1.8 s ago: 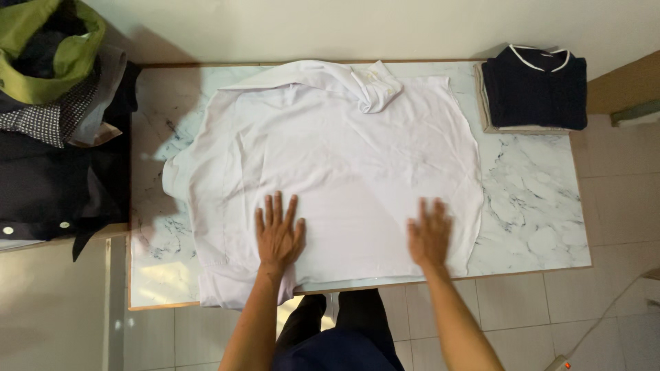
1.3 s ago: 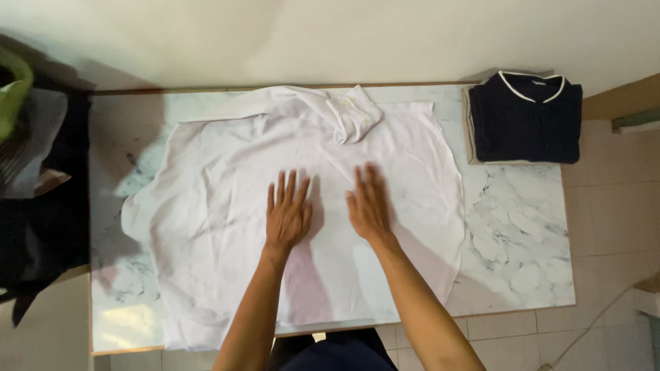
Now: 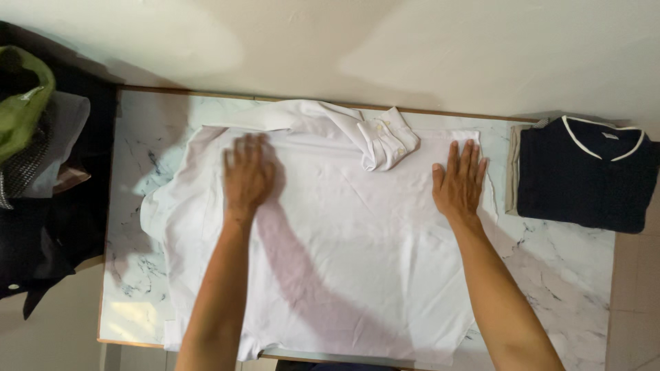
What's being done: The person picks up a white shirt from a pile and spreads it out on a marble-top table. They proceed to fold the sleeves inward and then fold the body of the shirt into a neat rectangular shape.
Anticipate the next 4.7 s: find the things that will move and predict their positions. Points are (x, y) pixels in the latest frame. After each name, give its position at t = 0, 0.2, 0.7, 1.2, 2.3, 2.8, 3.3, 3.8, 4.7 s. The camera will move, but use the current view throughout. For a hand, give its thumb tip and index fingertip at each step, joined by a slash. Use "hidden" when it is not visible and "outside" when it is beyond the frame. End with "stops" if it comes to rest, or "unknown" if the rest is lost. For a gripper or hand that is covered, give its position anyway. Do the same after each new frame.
white long-sleeved shirt: (325, 237) (325, 237) (325, 237) (325, 237) (320, 236) (318, 240) (325, 210) (315, 196) (302, 201)
left hand: (265, 157)/(253, 133) (296, 180)/(284, 152) (262, 279)/(249, 250) (231, 316)/(216, 284) outside/(183, 341) (145, 346)/(148, 328) (177, 223)/(174, 216) (174, 230)/(157, 214) (150, 294)/(146, 290)
right hand: (434, 166)/(456, 140) (415, 195)/(434, 171) (420, 285)/(443, 264) (406, 327)/(427, 304) (451, 349)/(466, 342) (470, 329)/(468, 324) (469, 254)/(472, 256) (385, 210)/(391, 209) (219, 285)/(233, 286)

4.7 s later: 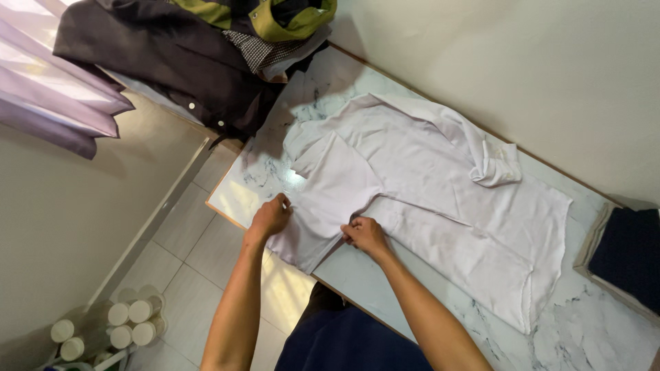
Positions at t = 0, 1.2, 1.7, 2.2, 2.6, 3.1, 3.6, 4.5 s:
white long-sleeved shirt: (418, 201) (431, 201) (434, 208) (434, 205) (432, 204) (441, 209) stops
left hand: (289, 209)/(285, 205) (324, 175)/(318, 156) (317, 194)/(311, 181) (318, 192)/(309, 189) (312, 190)/(306, 187) (391, 231)/(398, 221) (409, 240)/(411, 217) (357, 209)/(355, 187)
right hand: (342, 227)/(347, 234) (513, 276)/(521, 263) (514, 287)/(528, 292) (513, 291)/(524, 298) (519, 300)/(540, 295) (470, 257)/(489, 246) (502, 273)/(524, 261) (504, 294)/(526, 279)

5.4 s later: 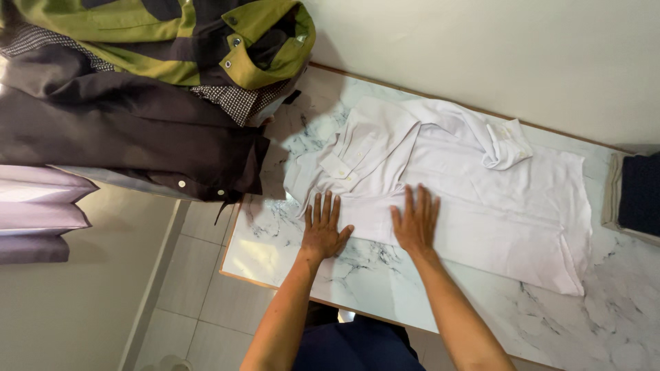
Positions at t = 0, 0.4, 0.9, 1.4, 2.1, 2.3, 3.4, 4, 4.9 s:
white long-sleeved shirt: (445, 191) (444, 192) (455, 200) (467, 204) (464, 203) (458, 200) (448, 190) (447, 195) (456, 194)
left hand: (352, 225)/(335, 194) (353, 226)/(337, 197) (358, 228)/(340, 198) (369, 233)/(349, 203) (352, 235)/(346, 215) (349, 244)/(347, 224) (350, 211)/(347, 201) (393, 226)/(400, 205) (433, 187)/(436, 167)
right hand: (394, 206)/(411, 182) (345, 184)/(347, 170) (452, 196)/(446, 194) (573, 241)/(592, 224) (578, 256)/(577, 246) (553, 248)/(562, 238) (399, 191)/(404, 178) (402, 213)/(415, 190) (520, 187)/(539, 170)

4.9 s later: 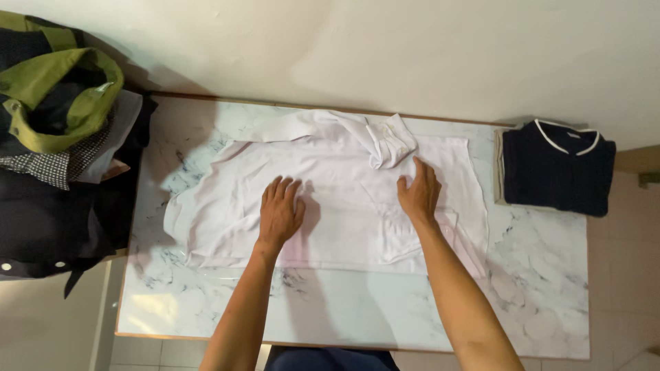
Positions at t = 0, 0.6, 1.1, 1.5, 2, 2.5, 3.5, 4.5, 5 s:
white long-sleeved shirt: (332, 201) (332, 200) (335, 217) (332, 235) (319, 245) (314, 235) (326, 237) (334, 236) (338, 235)
left hand: (300, 200)/(296, 180) (254, 142)/(252, 134) (229, 169)/(229, 168) (223, 234)/(222, 229) (222, 250)/(215, 235) (245, 243)/(235, 239) (214, 254)/(200, 247) (221, 200)/(219, 183) (219, 208)/(212, 188)
right hand: (402, 178)/(417, 158) (441, 155)/(440, 144) (459, 200)/(462, 195) (451, 252)/(453, 245) (344, 260)/(349, 249) (295, 256)/(298, 249) (405, 249)/(405, 228) (465, 220)/(481, 207) (480, 198)/(485, 197)

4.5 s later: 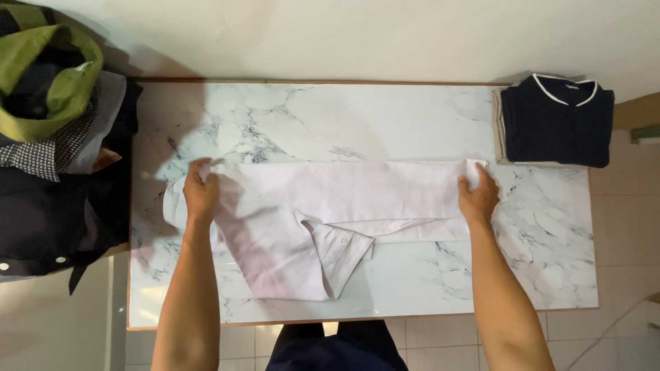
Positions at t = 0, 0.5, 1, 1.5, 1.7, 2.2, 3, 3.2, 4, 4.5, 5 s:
white long-sleeved shirt: (330, 206) (333, 205) (328, 206) (326, 201) (328, 200) (327, 207) (314, 214) (312, 213) (309, 211) (318, 211) (324, 211)
left hand: (210, 179)/(206, 162) (209, 187)/(200, 168) (327, 192)/(319, 170) (266, 176)/(251, 155) (306, 180)/(287, 157) (238, 179)/(220, 161) (218, 267)/(200, 262) (219, 261)/(214, 258) (214, 237)/(207, 220) (256, 261)/(253, 254) (244, 240)/(243, 238)
right hand: (461, 179)/(477, 164) (475, 156)/(480, 154) (339, 185)/(343, 161) (444, 173)/(469, 157) (377, 176)/(388, 151) (429, 173)/(444, 152) (322, 257)/(292, 241) (324, 266)/(295, 248) (375, 224)/(370, 216) (424, 257)/(422, 237) (434, 284)/(423, 270)

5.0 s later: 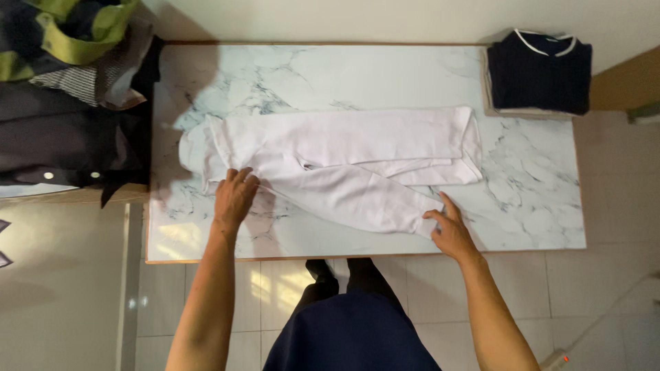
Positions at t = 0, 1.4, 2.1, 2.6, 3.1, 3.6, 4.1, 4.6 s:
white long-sleeved shirt: (332, 160) (343, 156) (337, 152) (334, 155) (327, 171) (340, 182) (339, 184) (336, 179)
left hand: (258, 185)/(257, 184) (267, 132)/(259, 131) (309, 156)/(292, 123) (282, 155)/(269, 122) (360, 131)/(359, 127) (434, 157)/(437, 135) (431, 159)/(435, 143) (431, 155)/(434, 141)
right hand: (437, 230)/(425, 217) (459, 125)/(466, 127) (384, 132)/(390, 114) (386, 145)/(404, 126) (455, 182)/(469, 184) (443, 186)/(446, 193) (442, 189)/(444, 195) (448, 193)/(450, 196)

